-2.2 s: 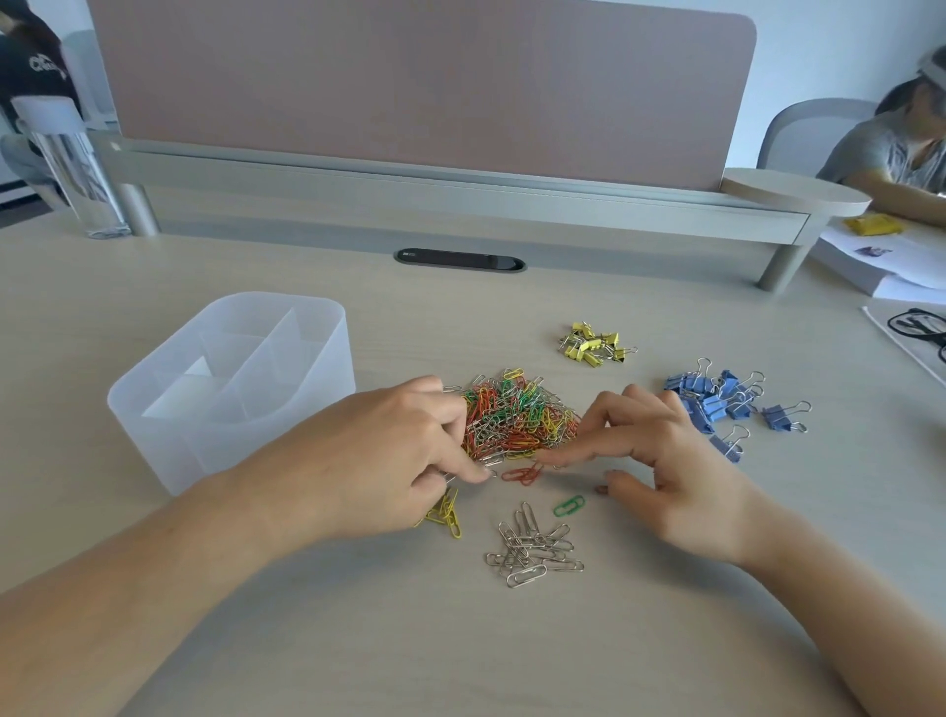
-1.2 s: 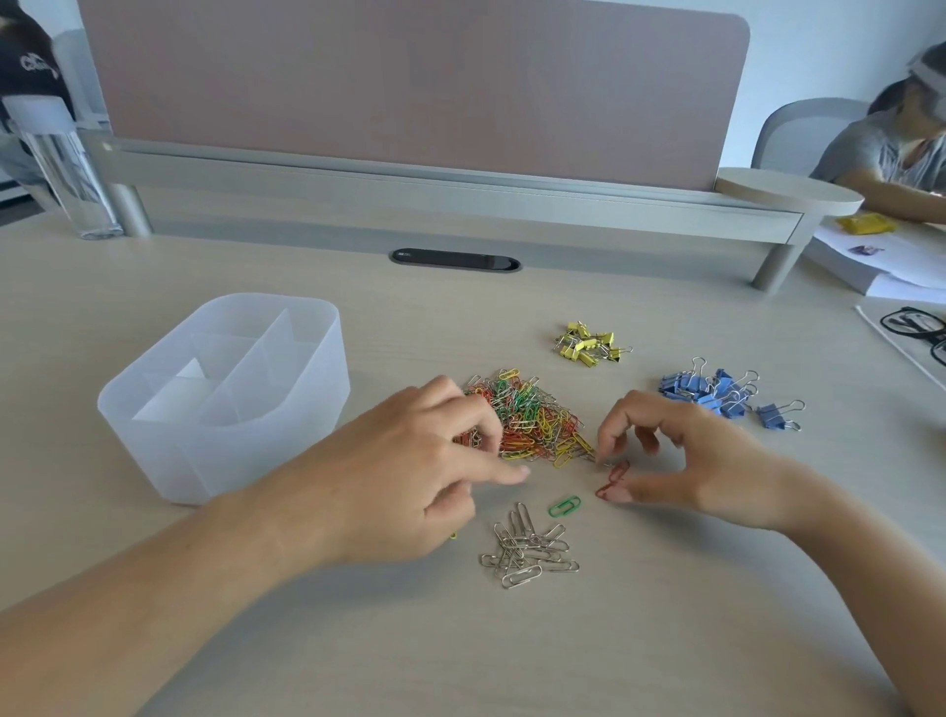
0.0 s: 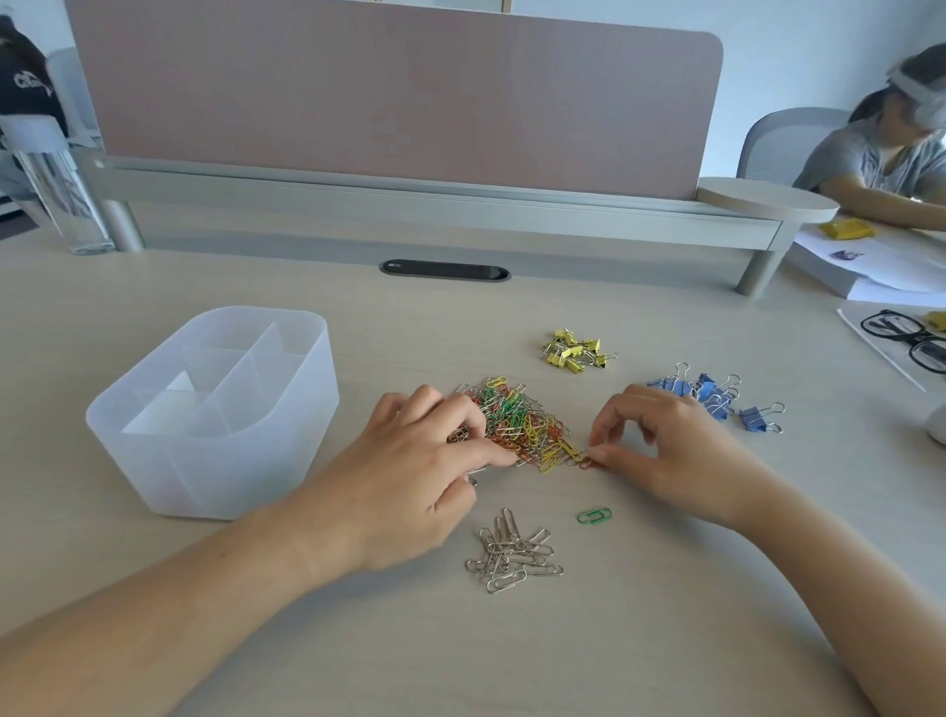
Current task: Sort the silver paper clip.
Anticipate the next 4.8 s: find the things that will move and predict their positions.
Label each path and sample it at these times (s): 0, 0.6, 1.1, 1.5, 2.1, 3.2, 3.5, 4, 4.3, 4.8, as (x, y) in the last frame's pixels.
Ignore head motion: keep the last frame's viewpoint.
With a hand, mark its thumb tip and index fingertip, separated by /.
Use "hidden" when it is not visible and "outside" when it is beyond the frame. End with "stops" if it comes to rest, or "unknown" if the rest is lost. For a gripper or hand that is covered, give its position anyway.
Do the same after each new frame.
small bunch of red paper clips: (590, 461) (610, 465) (610, 465) (610, 465) hidden hidden hidden hidden hidden hidden
silver paper clip: hidden hidden (549, 475) (535, 518) (535, 518) (535, 518) (535, 518) hidden hidden hidden
silver paper clip: hidden hidden hidden hidden (468, 485) (481, 498) (507, 503) hidden hidden hidden
left hand: (460, 465)/(512, 455) (446, 461)/(510, 462) (454, 466)/(514, 455) (415, 447)/(465, 449) (394, 453)/(436, 476) (421, 480)/(499, 470) (440, 486)/(520, 483) (422, 465)/(501, 472) (410, 467)/(466, 484) (438, 500)/(522, 504)
right hand: (588, 452)/(594, 450) (597, 463)/(551, 454) (608, 464)/(551, 474) (598, 476)/(534, 475) (542, 487)/(474, 464) (556, 473)/(510, 468) (574, 468)/(523, 469) (558, 488)/(496, 474) (551, 493)/(483, 486) (608, 460)/(551, 486)

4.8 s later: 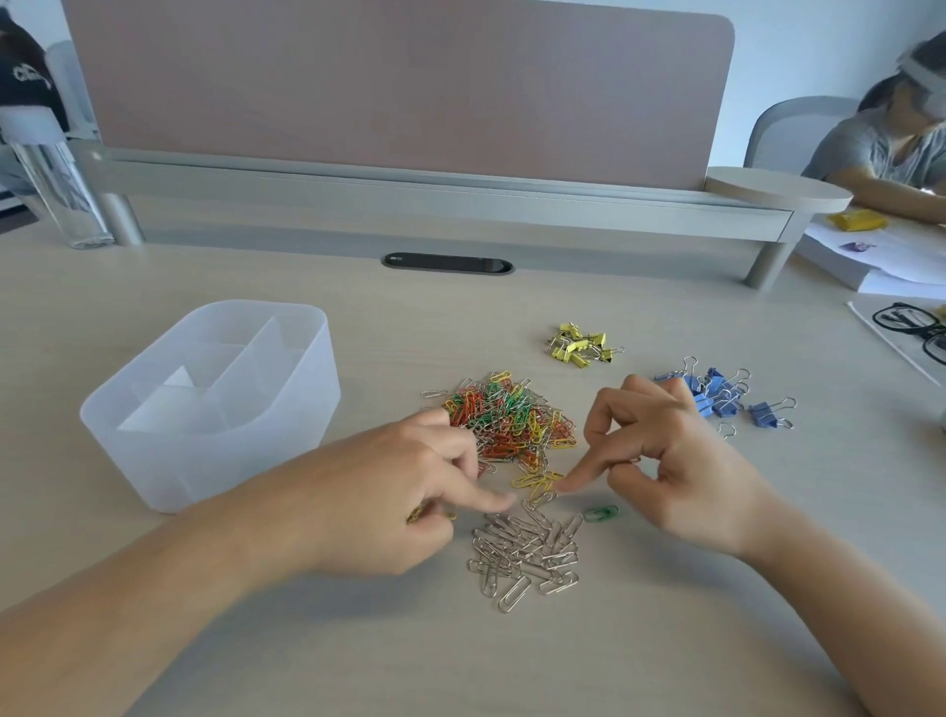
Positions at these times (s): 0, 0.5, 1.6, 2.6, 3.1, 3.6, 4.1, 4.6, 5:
red paper clip: hidden hidden hidden (479, 483) (463, 497) (498, 494) (521, 495) (570, 473) (582, 473)
yellow paper clip: hidden hidden (494, 495) (484, 504) (484, 504) (484, 504) (484, 504) (439, 504) hidden
silver paper clip: hidden hidden (529, 501) (546, 521) stops
left hand: (440, 498)/(527, 503) (451, 483)/(536, 477) (444, 467)/(514, 487) (419, 444)/(481, 471) (423, 450)/(479, 483) (444, 456)/(513, 485) (435, 451)/(492, 481) (430, 457)/(467, 490) (429, 446)/(486, 460)
right hand: (615, 457)/(557, 484) (589, 495)/(525, 523) (590, 482)/(529, 498) (568, 473)/(506, 465) (560, 486)/(486, 476) (571, 474)/(488, 467) (593, 465)/(520, 484) (619, 443)/(565, 464) (608, 473)/(529, 463)

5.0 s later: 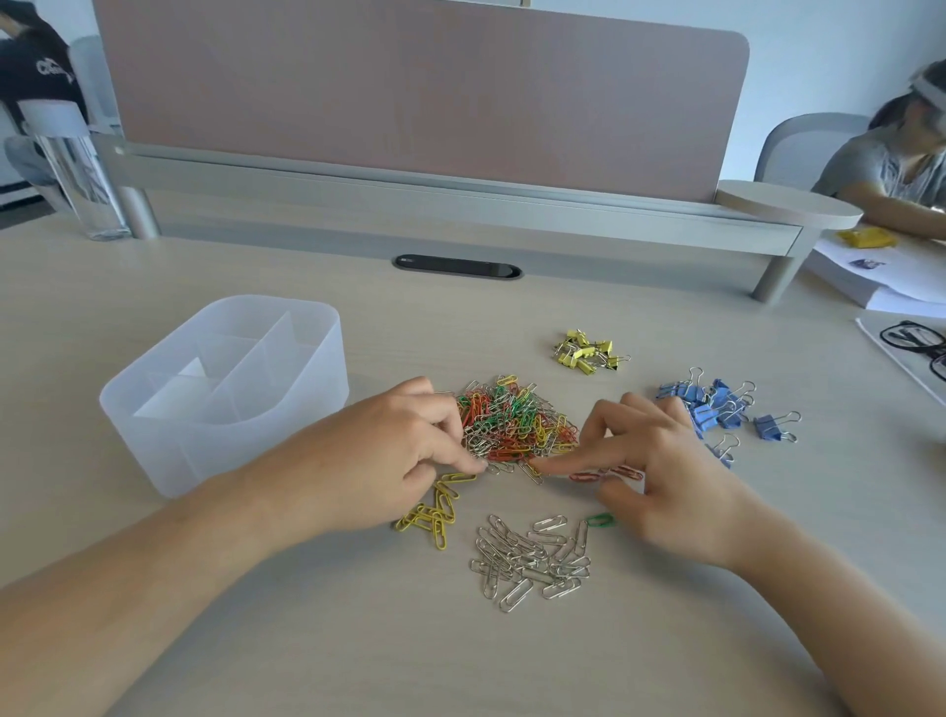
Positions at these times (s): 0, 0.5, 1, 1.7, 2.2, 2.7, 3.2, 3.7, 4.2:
red paper clip: hidden hidden hidden (517, 502) (517, 502) (517, 502) (519, 508) (518, 510) (562, 477)
silver paper clip: (495, 467) (505, 496) (514, 502) hidden hidden hidden hidden hidden hidden
left hand: (436, 445)/(491, 462) (442, 459)/(522, 472) (450, 457)/(536, 479) (449, 448)/(511, 473) (441, 451)/(515, 475) (450, 455)/(514, 473) (454, 472)/(513, 504) (455, 470)/(512, 500) (444, 455)/(510, 466)
right hand: (611, 479)/(533, 466) (611, 456)/(537, 442) (613, 450)/(541, 439) (618, 468)/(549, 469) (609, 489)/(530, 486) (605, 486)/(537, 487) (604, 498)/(523, 495) (602, 502)/(517, 499) (621, 454)/(557, 471)

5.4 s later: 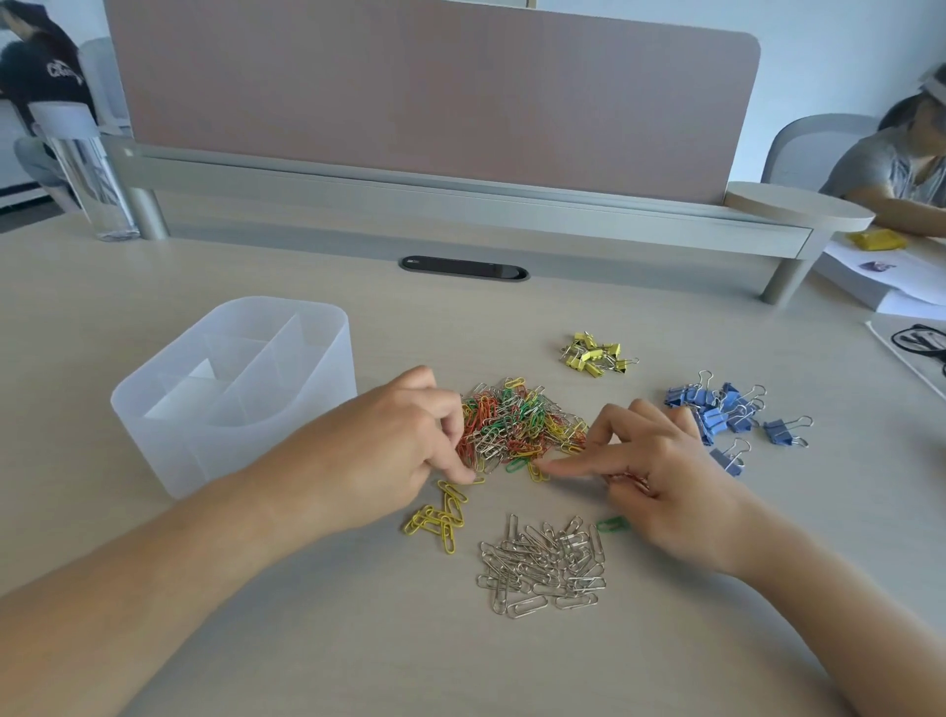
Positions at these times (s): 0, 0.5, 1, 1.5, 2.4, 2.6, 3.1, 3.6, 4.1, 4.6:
green paper clip: (517, 463) (517, 463) (517, 463) (517, 463) (552, 485) (592, 499) (643, 565) stops
yellow paper clip: (535, 472) (522, 498) (487, 496) (469, 508) hidden hidden hidden hidden hidden hidden
yellow paper clip: hidden hidden hidden hidden hidden hidden hidden (537, 473) (534, 479) (485, 493)
red paper clip: hidden hidden hidden hidden hidden hidden hidden (544, 477) (549, 489) (607, 474)
left hand: (436, 455)/(481, 475) (447, 443)/(503, 472) (454, 442)/(501, 475) (452, 461)/(488, 496) (456, 448)/(527, 453) (454, 441)/(523, 451) (458, 454)/(535, 454) (461, 445)/(516, 447) (461, 456)/(529, 450) (456, 458)/(486, 484)
right hand: (620, 475)/(538, 466) (615, 478)/(530, 464) (601, 509)/(511, 493) (623, 465)/(560, 476) (624, 471)/(555, 480) (639, 470)/(592, 496) (621, 472)/(544, 460) (590, 471)/(544, 466) (578, 491)/(545, 487) (639, 451)/(610, 483)

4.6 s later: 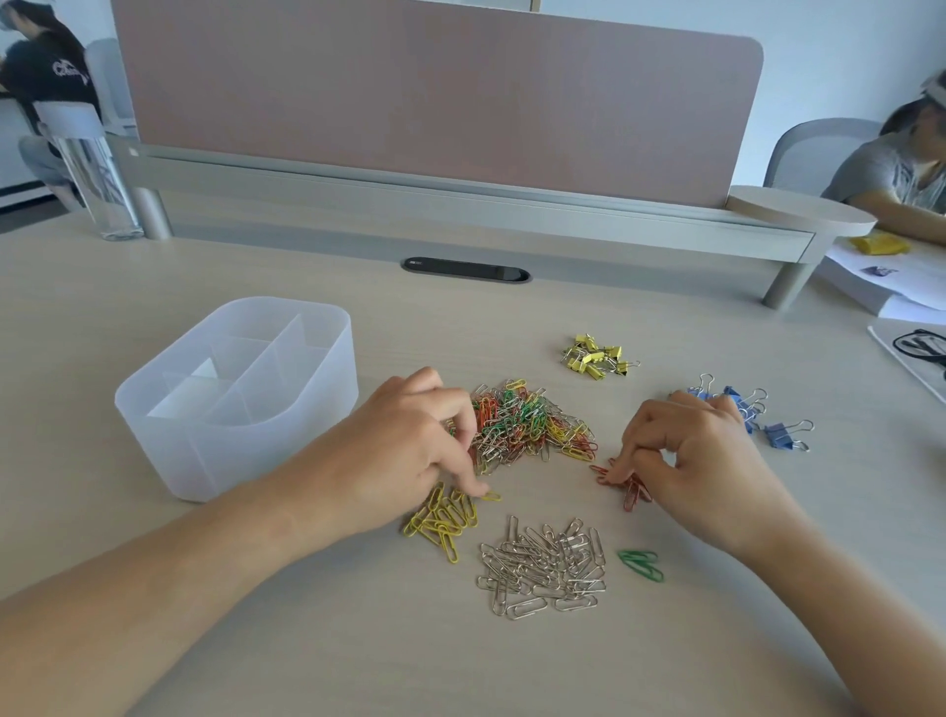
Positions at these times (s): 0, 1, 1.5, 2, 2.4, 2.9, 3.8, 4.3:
yellow paper clip: hidden hidden hidden hidden hidden hidden (544, 461) (515, 488)
left hand: (457, 460)/(487, 486) (442, 446)/(508, 456) (450, 454)/(523, 470) (446, 445)/(524, 453) (448, 444)/(524, 444) (432, 448)/(530, 468) (448, 459)/(501, 481) (432, 455)/(511, 453)
right hand: (641, 454)/(611, 486) (594, 467)/(529, 444) (606, 455)/(542, 449) (624, 456)/(552, 451) (621, 467)/(551, 472) (626, 487)/(543, 484) (608, 460)/(533, 444) (600, 495)/(520, 490)

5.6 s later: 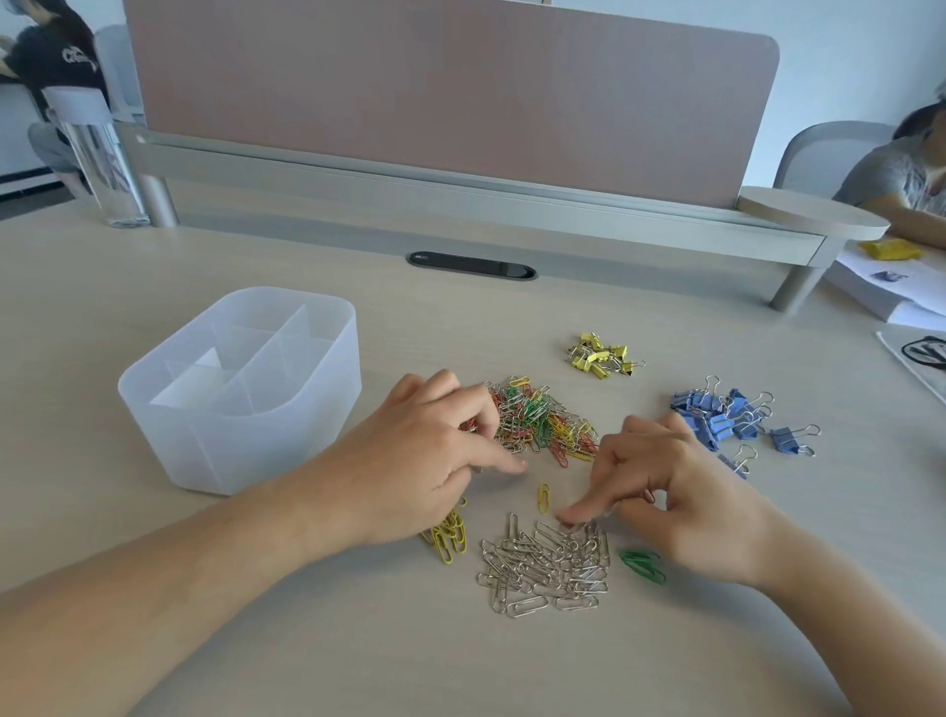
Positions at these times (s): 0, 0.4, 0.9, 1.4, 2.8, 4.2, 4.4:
yellow paper clip: (542, 498) (519, 500) (470, 508) stops
left hand: (456, 446)/(531, 460) (457, 457)/(526, 484) (440, 444)/(521, 455) (440, 446)/(527, 453) (438, 431)/(499, 442) (410, 421)/(464, 447) (411, 428)/(480, 434)
right hand: (620, 499)/(559, 516) (624, 463)/(551, 453) (641, 456)/(572, 447) (633, 468)/(568, 471) (630, 463)/(559, 449) (617, 476)/(542, 469) (618, 477)/(541, 468)

